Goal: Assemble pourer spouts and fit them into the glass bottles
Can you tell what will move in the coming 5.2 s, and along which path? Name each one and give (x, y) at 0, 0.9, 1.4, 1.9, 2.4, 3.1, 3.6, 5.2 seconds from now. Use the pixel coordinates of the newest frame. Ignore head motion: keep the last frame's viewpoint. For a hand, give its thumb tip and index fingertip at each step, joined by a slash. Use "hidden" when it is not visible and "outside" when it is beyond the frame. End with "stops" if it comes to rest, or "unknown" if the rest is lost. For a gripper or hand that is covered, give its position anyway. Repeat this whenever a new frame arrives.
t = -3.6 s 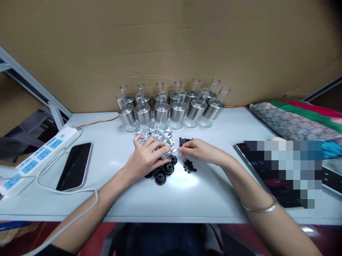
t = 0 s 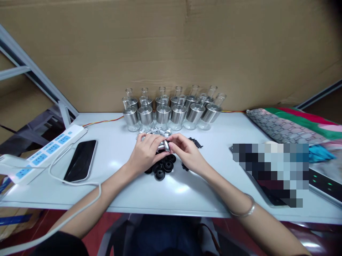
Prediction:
silver metal pourer spout: (164, 146) (166, 139) (159, 140) (157, 140) (150, 132) hidden hidden hidden
round black stopper: hidden hidden (162, 140) (163, 140) (171, 135) (169, 150) hidden hidden
left hand: (170, 152)/(165, 141) (172, 145)/(166, 135) (165, 147)/(163, 138) (165, 145)/(160, 142) (155, 134)/(155, 124) (154, 134)/(156, 129) (151, 133)/(153, 128) (144, 124)/(121, 112)
right hand: (169, 143)/(168, 143) (168, 130)/(173, 144) (163, 142)/(165, 146) (164, 145)/(160, 142) (176, 136)/(167, 133) (176, 148)/(165, 148) (146, 174)/(143, 152) (197, 118)/(219, 106)

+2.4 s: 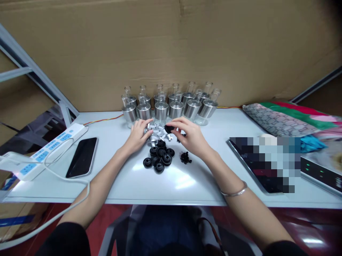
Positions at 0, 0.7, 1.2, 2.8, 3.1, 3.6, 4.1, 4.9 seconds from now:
round black stopper: (169, 129) (168, 145) hidden hidden hidden hidden hidden hidden
left hand: (153, 130)/(153, 121) (153, 130)/(155, 126) (150, 130)/(152, 124) (143, 120)/(121, 110) (142, 121)/(122, 111) (140, 123)/(135, 112) (148, 129)/(142, 141) (150, 133)/(143, 145)
right hand: (174, 129)/(165, 127) (174, 142)/(163, 142) (146, 167)/(143, 147) (194, 113)/(215, 102) (191, 116)/(213, 103) (210, 109)/(222, 96) (204, 115)/(214, 128) (172, 136)/(166, 133)

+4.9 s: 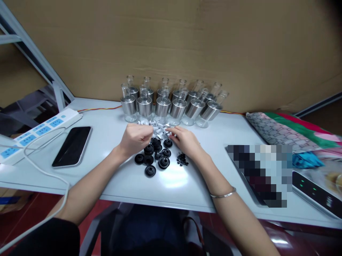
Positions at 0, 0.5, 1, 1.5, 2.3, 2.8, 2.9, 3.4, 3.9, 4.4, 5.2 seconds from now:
silver metal pourer spout: (167, 130) (173, 128) (167, 136) (165, 135) (146, 126) (148, 128) (148, 129) (151, 130) (155, 135) (165, 143) (167, 145)
small black spout cap: hidden hidden hidden hidden hidden hidden hidden (177, 154) (173, 146) (173, 134) (173, 139)
left hand: (149, 129)/(140, 142) (159, 133)/(148, 142) (166, 136)/(158, 138) (165, 140)/(151, 147) (141, 113)/(146, 135) (143, 115)/(149, 136) (144, 116)/(148, 137) (148, 119)/(151, 138) (153, 123)/(154, 141) (167, 136)/(157, 151) (169, 141)/(161, 157)
right hand: (170, 135)/(164, 131) (173, 132)/(176, 133) (165, 145)/(172, 150) (168, 139)/(169, 147) (162, 146)/(160, 146) (171, 137)/(168, 138) (174, 144)/(174, 146) (176, 153)/(175, 153) (176, 147)/(174, 148) (173, 137)/(176, 136) (173, 134)/(174, 138)

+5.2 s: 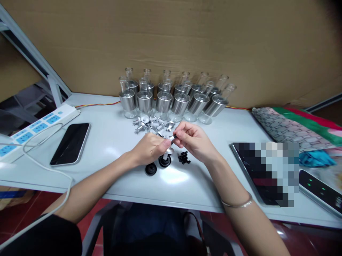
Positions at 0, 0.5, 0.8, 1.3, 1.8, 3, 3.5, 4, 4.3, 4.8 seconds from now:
silver metal pourer spout: (169, 143) (169, 144) (169, 145) (170, 146) (176, 137) (188, 131) (190, 124) (181, 125) (180, 125) (181, 129)
small black spout cap: (175, 137) (174, 135) (175, 136) (176, 139) (179, 125) (189, 119) (189, 118) (190, 118) (189, 120) (190, 124)
round black stopper: hidden hidden hidden hidden (167, 150) (170, 131) (176, 133) (176, 132) (176, 131) (176, 134)
left hand: (171, 140)/(162, 155) (170, 138)/(164, 154) (168, 137)/(159, 155) (170, 139)/(158, 155) (179, 160)/(163, 152) (167, 134)/(170, 128) (173, 140)/(172, 136) (174, 141)/(170, 136) (174, 140)/(170, 135) (174, 143)/(180, 126)
right hand: (175, 132)/(176, 136) (177, 130)/(169, 133) (175, 132)/(164, 138) (176, 136)/(166, 139) (178, 126)/(171, 131) (188, 119)/(181, 126) (192, 114)/(184, 119) (184, 120)/(180, 120) (182, 122)/(179, 120) (181, 128)/(180, 122)

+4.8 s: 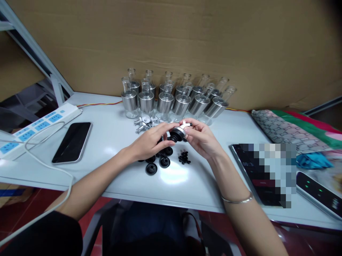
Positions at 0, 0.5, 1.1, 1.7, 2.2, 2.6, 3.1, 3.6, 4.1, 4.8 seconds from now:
silver metal pourer spout: (182, 129) (181, 129) (179, 128) (173, 125) (172, 126) (171, 127) stops
round black stopper: (177, 134) (176, 134) (175, 132) (170, 128) (169, 131) stops
left hand: (175, 143)/(181, 127) (175, 140)/(178, 128) (175, 138)/(175, 128) (171, 134)/(173, 123) (168, 133)/(174, 120) (171, 136)/(171, 126) (170, 136)/(175, 128) (171, 136)/(176, 129) (171, 134)/(175, 129) (170, 132)/(176, 127)
right hand: (182, 128)/(181, 123) (182, 128)/(179, 124) (180, 128)/(178, 124) (171, 135)/(172, 125) (169, 137)/(169, 127) (170, 137)/(169, 128) (170, 137)/(170, 129) (170, 137)/(169, 130) (171, 136)/(170, 130) (171, 135)/(173, 130)

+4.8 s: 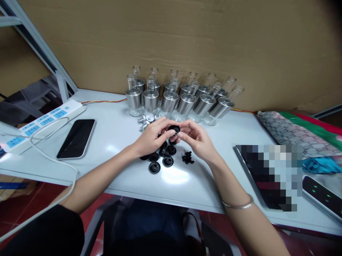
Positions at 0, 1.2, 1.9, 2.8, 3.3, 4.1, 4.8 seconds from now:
silver metal pourer spout: (175, 127) (174, 127) (167, 127) (175, 131) (174, 131) (176, 133) (176, 136)
left hand: (176, 131)/(181, 126) (163, 136)/(178, 137) (170, 129)/(173, 119) (177, 136)/(178, 131) (175, 135)/(176, 129) (178, 139)/(183, 130) (182, 146)/(181, 139)
right hand: (177, 134)/(178, 129) (196, 127)/(195, 130) (181, 136)/(180, 136) (186, 131)/(182, 134) (180, 133)/(181, 130) stops

